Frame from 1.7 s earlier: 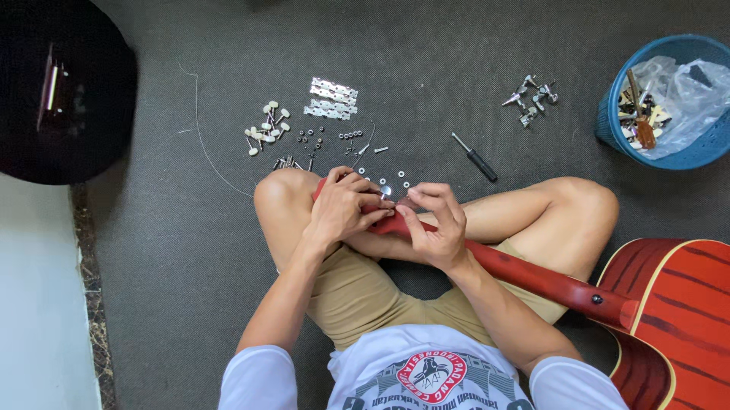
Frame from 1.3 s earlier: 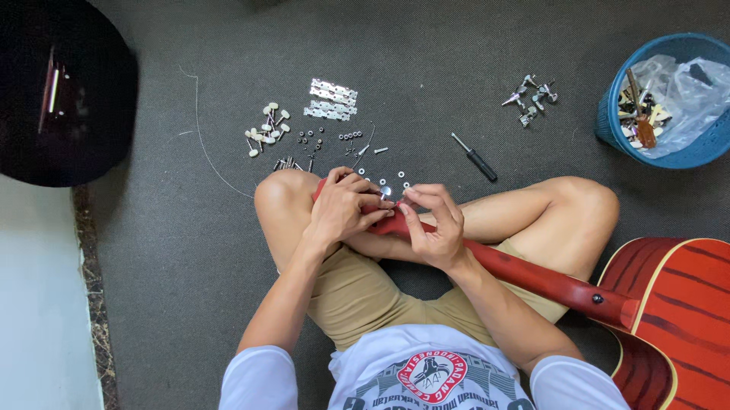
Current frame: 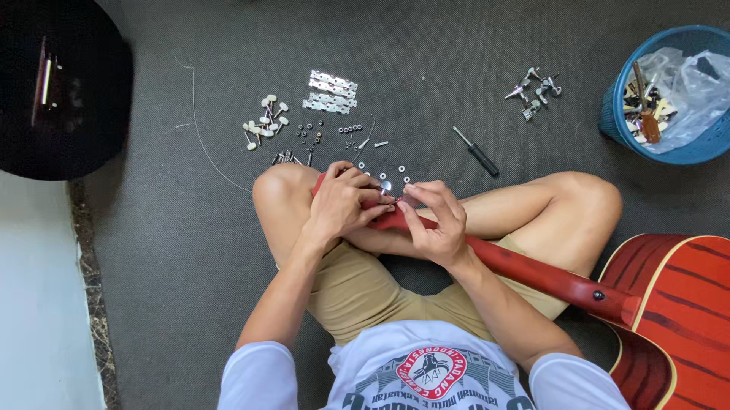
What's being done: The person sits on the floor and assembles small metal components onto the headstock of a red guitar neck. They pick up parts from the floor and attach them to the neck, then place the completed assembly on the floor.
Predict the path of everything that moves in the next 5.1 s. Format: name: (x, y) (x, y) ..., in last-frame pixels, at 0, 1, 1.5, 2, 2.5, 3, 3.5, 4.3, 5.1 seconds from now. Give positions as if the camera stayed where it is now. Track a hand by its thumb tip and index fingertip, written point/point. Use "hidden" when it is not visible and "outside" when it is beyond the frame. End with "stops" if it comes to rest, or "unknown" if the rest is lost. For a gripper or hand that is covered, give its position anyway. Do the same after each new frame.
right hand: (401, 202)/(406, 187) (397, 203)/(400, 192) (394, 205)/(400, 190) (394, 204)/(396, 194) (390, 204)/(396, 196) (395, 202)/(393, 194) (388, 203)/(394, 195) (389, 203)/(391, 192) (391, 206)/(398, 196)

